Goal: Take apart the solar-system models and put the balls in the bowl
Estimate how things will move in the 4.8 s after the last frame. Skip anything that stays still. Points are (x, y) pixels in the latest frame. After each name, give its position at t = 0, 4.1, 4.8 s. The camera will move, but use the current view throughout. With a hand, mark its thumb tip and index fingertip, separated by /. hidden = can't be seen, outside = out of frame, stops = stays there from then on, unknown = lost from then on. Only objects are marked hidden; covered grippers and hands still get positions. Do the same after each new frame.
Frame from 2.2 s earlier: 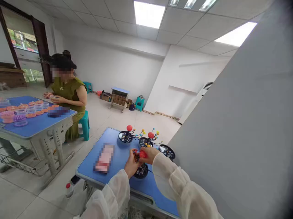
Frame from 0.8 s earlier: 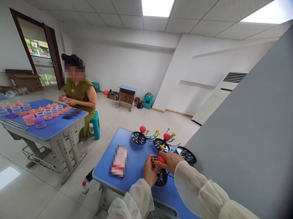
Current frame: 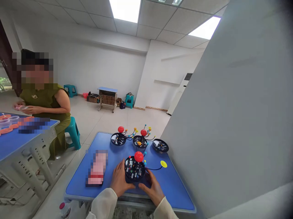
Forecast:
black solar-system model base with wire arms: (135, 170) (160, 182) (135, 170)
large red sun ball: (139, 157) (170, 170) (140, 161)
yellow ringed planet: (163, 164) (197, 179) (162, 168)
small blue planet ball: (145, 162) (181, 182) (141, 167)
small blue planet ball: hidden (162, 157) (140, 152)
light blue planet ball: hidden (148, 147) (131, 144)
left hand: (190, 186)/(183, 158) (206, 192)/(200, 171) (184, 190)/(187, 180)
right hand: (197, 183)/(200, 168) (211, 180)/(211, 173) (218, 191)/(216, 192)

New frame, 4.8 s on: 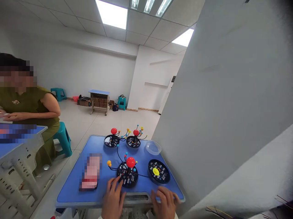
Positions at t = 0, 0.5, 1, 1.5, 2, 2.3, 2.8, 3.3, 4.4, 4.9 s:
black solar-system model base with wire arms: (127, 175) (130, 177) (130, 177) (130, 177) (130, 177) (124, 187) (128, 173) (135, 173) (133, 177) (138, 178)
yellow ringed planet: (156, 172) (156, 172) (157, 172) hidden hidden hidden hidden hidden (159, 152) (159, 152)
left hand: (179, 189)/(181, 180) (203, 180)/(209, 173) (209, 171)/(214, 175) (209, 172)/(215, 175) (211, 182)/(212, 180) (187, 168)/(187, 168) (188, 167)/(192, 170) (188, 171)/(191, 168) (186, 162)/(183, 156) (191, 161)/(185, 154)
right hand: (211, 186)/(210, 187) (219, 176)/(221, 169) (209, 166)/(209, 168) (210, 164)/(208, 168) (194, 161)/(195, 164) (188, 160)/(190, 162) (186, 164)/(188, 167) (207, 141)/(208, 143) (191, 161)/(190, 162) (195, 157)/(192, 160)

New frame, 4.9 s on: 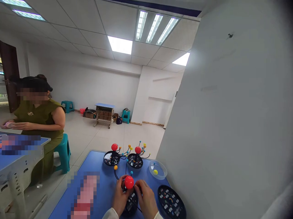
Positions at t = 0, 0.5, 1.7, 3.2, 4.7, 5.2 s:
black solar-system model base with wire arms: (129, 203) (129, 206) (133, 196) (127, 201) (128, 192) (124, 213)
small blue planet ball: (131, 173) (131, 173) (131, 173) (131, 173) (143, 171) (134, 186)
left hand: (191, 186)/(185, 176) (191, 187)/(185, 178) (188, 186)/(186, 179) (188, 186)/(185, 181) (185, 187)/(185, 186) (186, 189)/(187, 187)
right hand: (195, 181)/(192, 186) (219, 166)/(215, 166) (194, 180)/(192, 176) (217, 168)/(213, 167) (194, 178)/(192, 178) (195, 179)/(192, 178)

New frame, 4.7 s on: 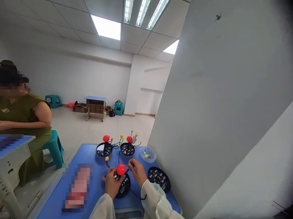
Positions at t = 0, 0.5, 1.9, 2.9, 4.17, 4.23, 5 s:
black solar-system model base with wire arms: (122, 185) (117, 202) (116, 207) (120, 197) (110, 214) (110, 213) (115, 212)
small blue planet ball: (130, 164) (127, 182) (125, 188) hidden hidden hidden hidden
left hand: (178, 173)/(179, 171) (180, 174)/(181, 172) (180, 174)/(182, 171) (181, 172)/(182, 170) (179, 181)/(183, 172) (176, 184)/(181, 169) (187, 157)/(188, 154)
right hand: (186, 163)/(184, 164) (187, 165)/(185, 164) (188, 164)/(183, 164) (204, 150)/(200, 150) (184, 154)/(179, 150) (184, 154)/(179, 151) (187, 155)/(185, 155)

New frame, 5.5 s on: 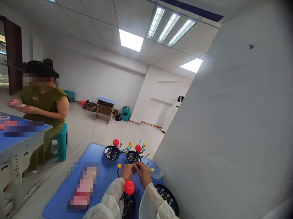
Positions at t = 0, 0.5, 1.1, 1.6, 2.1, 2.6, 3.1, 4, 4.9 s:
black solar-system model base with wire arms: (128, 205) (128, 205) (128, 205) (128, 205) (128, 205) (128, 205) (113, 211) (111, 214) (115, 211)
large red sun ball: (130, 187) (130, 187) (130, 187) (130, 187) (130, 187) (130, 187) (119, 190) (124, 183) (154, 171)
right hand: (192, 163)/(191, 165) (192, 164)/(188, 165) (192, 163)/(189, 164) (193, 164)/(187, 164) (213, 165)/(210, 165) (205, 171)/(201, 171) (184, 183)/(189, 180) (193, 182)/(187, 174) (213, 167)/(213, 164)

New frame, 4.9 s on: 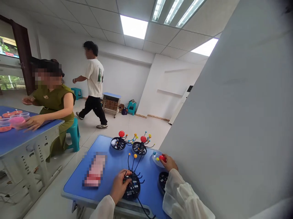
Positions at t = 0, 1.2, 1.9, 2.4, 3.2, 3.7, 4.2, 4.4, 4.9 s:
black solar-system model base with wire arms: (131, 187) (118, 197) (155, 170) stops
large red sun ball: (163, 159) (130, 179) (134, 174) (149, 186) (153, 183) (155, 184) (155, 182) (152, 177) (150, 165)
left hand: (187, 177)/(190, 175) (189, 178)/(192, 175) (191, 178)/(186, 163) (213, 205)/(211, 188) (199, 195)/(202, 186) (201, 200)/(205, 191) (214, 216)/(214, 192) (210, 203)/(209, 190) (201, 183)/(203, 184)
right hand: (219, 157)/(218, 154) (194, 167)/(190, 163) (195, 170)/(193, 161) (211, 175)/(209, 196) (218, 203)/(207, 193) (215, 203)/(208, 205) unknown

